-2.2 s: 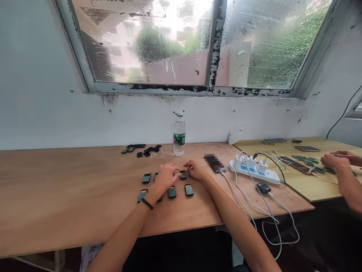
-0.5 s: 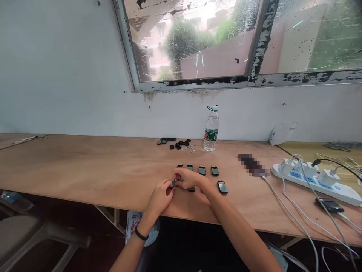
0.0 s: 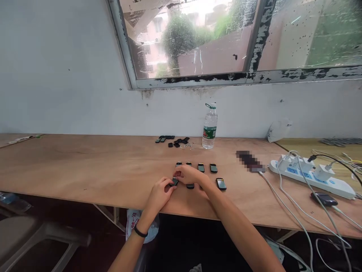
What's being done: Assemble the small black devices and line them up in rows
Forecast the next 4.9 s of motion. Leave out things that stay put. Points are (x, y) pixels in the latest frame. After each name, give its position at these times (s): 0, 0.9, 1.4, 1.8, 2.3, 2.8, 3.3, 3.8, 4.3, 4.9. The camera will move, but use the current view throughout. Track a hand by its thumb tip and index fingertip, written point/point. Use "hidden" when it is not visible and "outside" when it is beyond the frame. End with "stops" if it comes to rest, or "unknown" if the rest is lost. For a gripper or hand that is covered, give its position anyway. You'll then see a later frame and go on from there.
left hand: (174, 186)/(175, 186) (175, 186)/(177, 184) (188, 191)/(188, 187) (189, 190)/(189, 188) (186, 192)/(188, 190) (185, 192)/(186, 192) (186, 192)/(186, 192) (188, 192)/(189, 188) (189, 192)/(190, 187) (192, 196)/(194, 190)
right hand: (179, 178)/(175, 180) (180, 174)/(176, 178) (194, 177)/(187, 179) (194, 186)/(190, 184) (191, 193)/(190, 184) (191, 193)/(189, 184) (192, 191)/(190, 183) (194, 178)/(191, 177) (192, 175)/(187, 179) (197, 172)/(192, 174)

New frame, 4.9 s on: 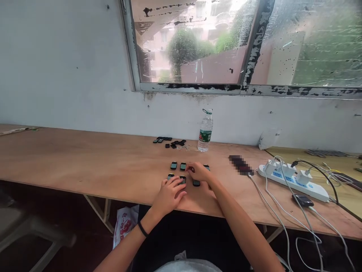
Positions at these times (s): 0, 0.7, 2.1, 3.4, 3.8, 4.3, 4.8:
left hand: (184, 192)/(187, 187) (192, 191)/(197, 189) (193, 192)/(196, 193) (193, 192)/(196, 192) (193, 192)/(196, 192) (194, 192)/(196, 191) (195, 193)/(197, 187)
right hand: (191, 171)/(186, 172) (205, 180)/(196, 179) (198, 191)/(195, 184) (198, 191)/(196, 184) (198, 191)/(198, 182) (196, 188)/(193, 186) (196, 176)/(197, 176)

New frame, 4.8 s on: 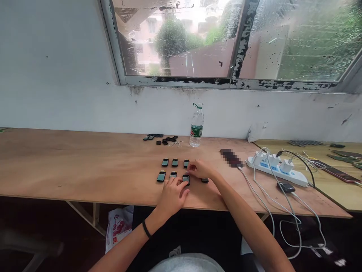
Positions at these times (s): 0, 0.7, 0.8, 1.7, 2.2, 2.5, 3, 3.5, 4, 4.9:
small black device: (205, 180) (205, 180) (205, 180) (205, 180) (203, 181) (194, 192) (194, 192) (195, 192) (194, 192) (202, 180)
left hand: (187, 189)/(189, 183) (187, 189)/(188, 185) (187, 189)/(188, 187) (187, 189)/(190, 184) (187, 190)/(190, 184) (192, 197)/(196, 191) (192, 197)/(197, 195) (193, 197)/(197, 195) (193, 197)/(190, 196) (203, 185)/(203, 186)
right hand: (188, 173)/(189, 172) (187, 171)/(188, 174) (187, 172)/(188, 174) (188, 171)/(187, 173) (213, 184)/(203, 181) (201, 197)/(199, 190) (198, 197)/(199, 190) (197, 194)/(197, 191) (203, 182)/(203, 184) (210, 173)/(206, 174)

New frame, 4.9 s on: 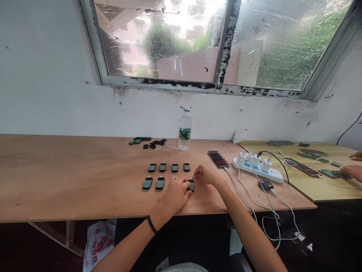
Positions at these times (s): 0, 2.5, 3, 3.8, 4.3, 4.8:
left hand: (191, 190)/(191, 191) (152, 171)/(154, 173) (148, 175)/(148, 174) stops

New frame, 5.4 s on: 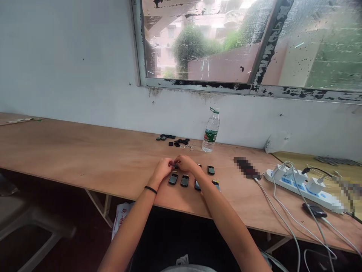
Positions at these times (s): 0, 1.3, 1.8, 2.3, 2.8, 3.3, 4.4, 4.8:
left hand: (172, 167)/(175, 167) (188, 167)/(187, 167) (186, 170)/(187, 168) (185, 168)/(185, 168) (185, 169)/(184, 169) (186, 167)/(186, 169) (184, 167)/(186, 167) (185, 166)/(186, 158)
right hand: (178, 164)/(174, 166) (194, 160)/(190, 159) (195, 158)/(192, 157) (190, 163)/(189, 163) (190, 164)/(194, 168) (192, 166)/(187, 168) (189, 167)/(184, 166) (189, 165)/(183, 159)

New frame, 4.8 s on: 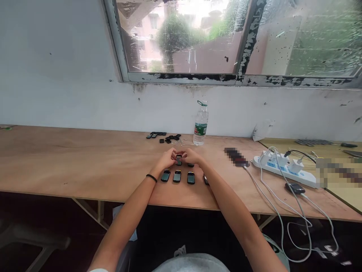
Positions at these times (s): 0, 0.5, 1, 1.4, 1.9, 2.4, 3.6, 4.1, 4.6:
left hand: (177, 163)/(177, 154) (182, 160)/(180, 151) (181, 160)/(180, 152) (182, 160)/(180, 152) (182, 162)/(179, 152) (182, 160)/(179, 152) (193, 164)/(192, 163) (187, 164)/(187, 164) (187, 163)/(186, 164)
right hand: (180, 161)/(175, 155) (180, 157)/(177, 152) (179, 158)/(177, 153) (179, 158)/(176, 153) (180, 158)/(176, 153) (179, 158)/(176, 153) (194, 160)/(190, 162) (195, 159)/(189, 159) (193, 157)/(190, 156)

